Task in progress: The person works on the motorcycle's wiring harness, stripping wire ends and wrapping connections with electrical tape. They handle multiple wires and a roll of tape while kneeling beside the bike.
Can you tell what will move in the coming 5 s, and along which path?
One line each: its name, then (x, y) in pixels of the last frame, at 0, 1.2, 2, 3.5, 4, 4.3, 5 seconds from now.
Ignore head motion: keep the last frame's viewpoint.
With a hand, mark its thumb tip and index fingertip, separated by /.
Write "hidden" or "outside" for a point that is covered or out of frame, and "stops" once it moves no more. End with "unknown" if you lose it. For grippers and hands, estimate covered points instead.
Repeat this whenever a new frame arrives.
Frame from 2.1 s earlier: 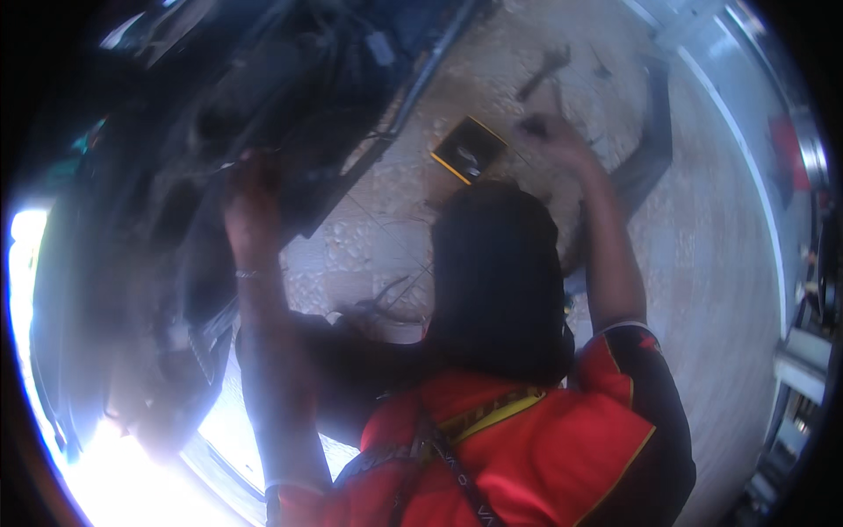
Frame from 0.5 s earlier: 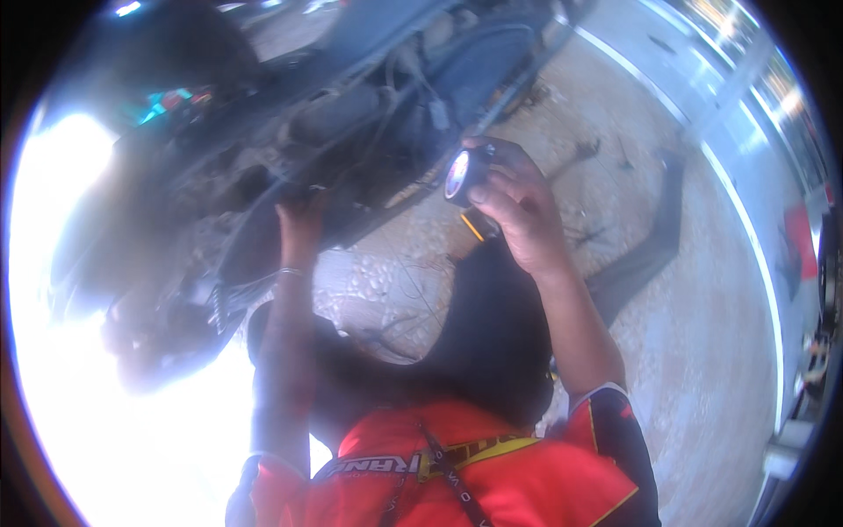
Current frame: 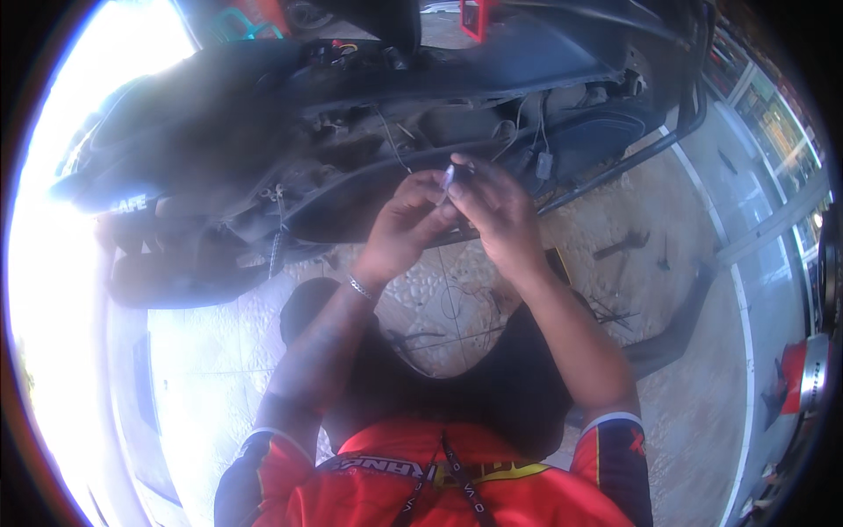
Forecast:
roll of black electrical tape: (452, 180) (507, 273) hidden hidden hidden hidden hidden
strip of black tape: hidden hidden hidden (576, 225) (454, 175) (461, 181) (455, 185)
left hand: (452, 211)/(456, 200) (528, 295)/(498, 277) (522, 281)/(518, 280) (484, 236)/(457, 209) (464, 211)/(428, 192) (466, 209)/(433, 192) (443, 196)/(442, 201)
right hand: (453, 192)/(459, 164) (561, 268)/(554, 247) (652, 196)/(649, 209) (576, 221)/(579, 208) (442, 189)/(440, 163) (449, 193)/(449, 167) (452, 192)/(448, 168)

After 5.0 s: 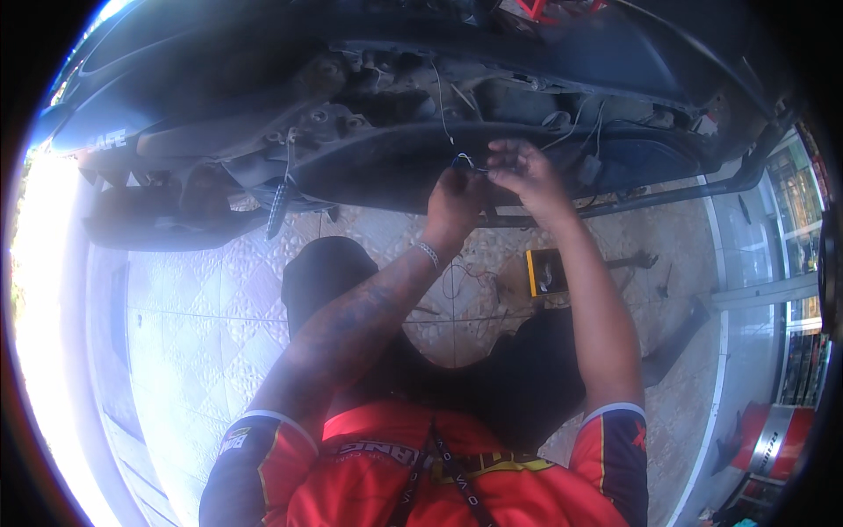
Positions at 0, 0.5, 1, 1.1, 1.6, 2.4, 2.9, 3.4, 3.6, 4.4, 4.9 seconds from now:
strip of black tape: (498, 169) (492, 176) (493, 174) (495, 171) (501, 166) (483, 157) (495, 157) (496, 158) (500, 158) (499, 162) (485, 164)
right hand: (492, 175)/(493, 148) (500, 172)/(493, 175) (497, 171)/(492, 171) (502, 169)/(501, 162) (493, 176)/(499, 154) (473, 162)/(478, 146) (482, 163)/(488, 146) (484, 164)/(490, 145) (487, 165)/(492, 145) (493, 163)/(495, 149) (484, 166)/(487, 152)

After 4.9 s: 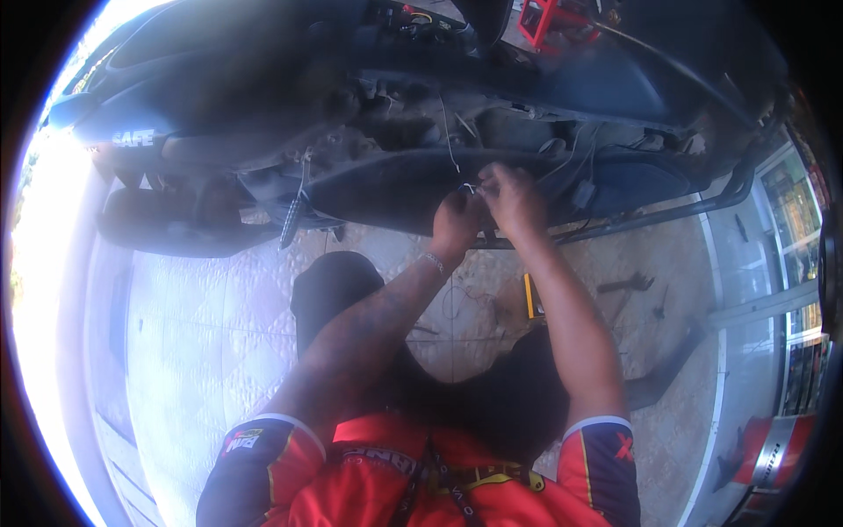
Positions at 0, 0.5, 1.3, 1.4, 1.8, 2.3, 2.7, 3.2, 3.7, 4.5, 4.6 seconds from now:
wire harness with connector: (468, 188) (470, 188) (470, 186) (470, 185) (481, 183) (484, 182) (491, 182) (492, 183) (482, 185) (476, 193) (475, 189)
left hand: (478, 196)/(478, 208) (480, 195)/(482, 205) (472, 195)/(478, 203) (472, 192)/(478, 199) (484, 191)/(489, 193) (484, 191)/(486, 196) (492, 194)/(486, 191) (496, 194)/(495, 197) (489, 192)/(492, 199) (477, 187)/(484, 195) (478, 187)/(484, 196)
right hand: (484, 190)/(487, 177) (488, 183)/(508, 175) (484, 196)/(487, 193) (484, 193)/(490, 190) (492, 187)/(489, 190) (496, 186)/(503, 184) (502, 184)/(506, 184) (506, 189)/(511, 185) (506, 207)/(501, 187) (495, 187)/(495, 191) (495, 185)/(495, 191)

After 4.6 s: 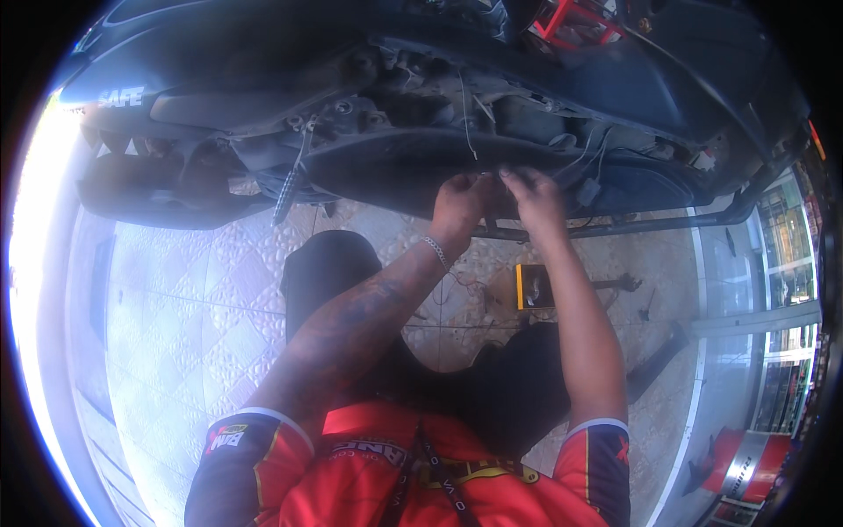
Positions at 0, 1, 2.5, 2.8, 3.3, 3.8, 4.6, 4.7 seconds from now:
wire harness with connector: (483, 175) (486, 176) (498, 164) (495, 169) stops
right hand: (505, 174)/(503, 179) (505, 187)/(507, 181) (509, 167)/(511, 158) (506, 176)/(509, 155) (504, 172)/(504, 164) (512, 160)/(512, 164) (509, 171)/(511, 173) (511, 171)/(513, 173)

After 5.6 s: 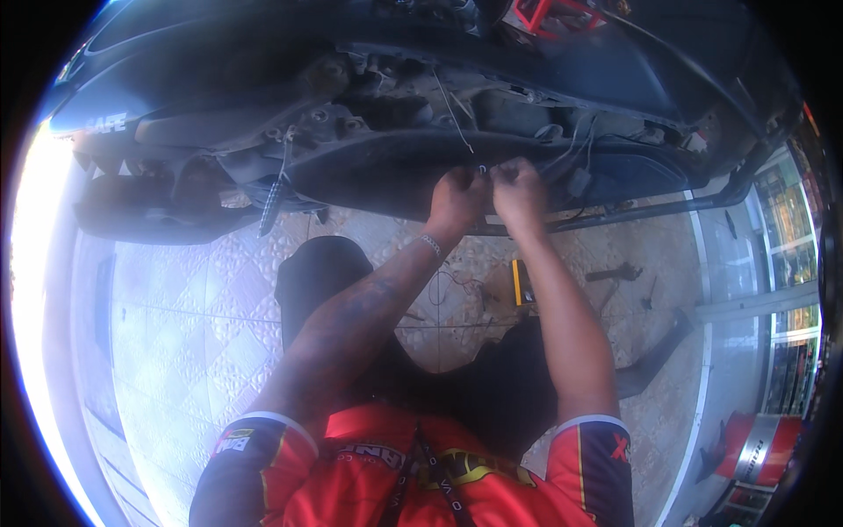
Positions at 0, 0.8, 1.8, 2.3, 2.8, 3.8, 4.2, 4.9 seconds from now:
wire harness with connector: (482, 170) (477, 172) (487, 169) (495, 168) (490, 170) (501, 170) (500, 167) (489, 170)
left hand: (484, 174)/(483, 184) (481, 180)/(481, 185) (488, 183)/(483, 181) (494, 183)/(488, 179) (492, 182)/(486, 178) (500, 188)/(496, 181) (499, 184)/(496, 179) (493, 183)/(486, 180)

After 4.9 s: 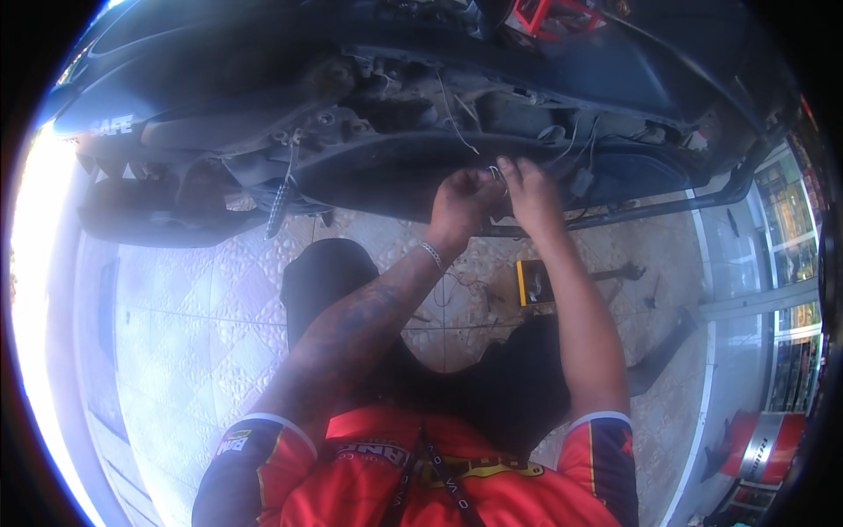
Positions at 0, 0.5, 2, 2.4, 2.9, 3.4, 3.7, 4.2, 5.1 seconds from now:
roll of black electrical tape: hidden hidden hidden hidden hidden (533, 383) (540, 373) (571, 223) (504, 195)
wire harness with connector: (494, 171) (498, 170) (499, 161) (499, 159) (481, 165) (455, 154) (433, 151) (454, 163) hidden
left hand: (498, 184)/(491, 182) (496, 181)/(492, 181) (494, 182)/(491, 179) (492, 180)/(489, 179) (469, 188)/(469, 187) (438, 185)/(447, 173) (421, 174)/(420, 169) (448, 181)/(428, 160) (504, 217)/(501, 207)
right hand: (504, 160)/(511, 174) (508, 175)/(506, 177) (517, 165)/(517, 159) (519, 165)/(517, 155) (570, 205)/(578, 185) (542, 371)/(548, 376) (539, 367)/(547, 376) (560, 237)/(571, 199) (533, 183)/(522, 175)

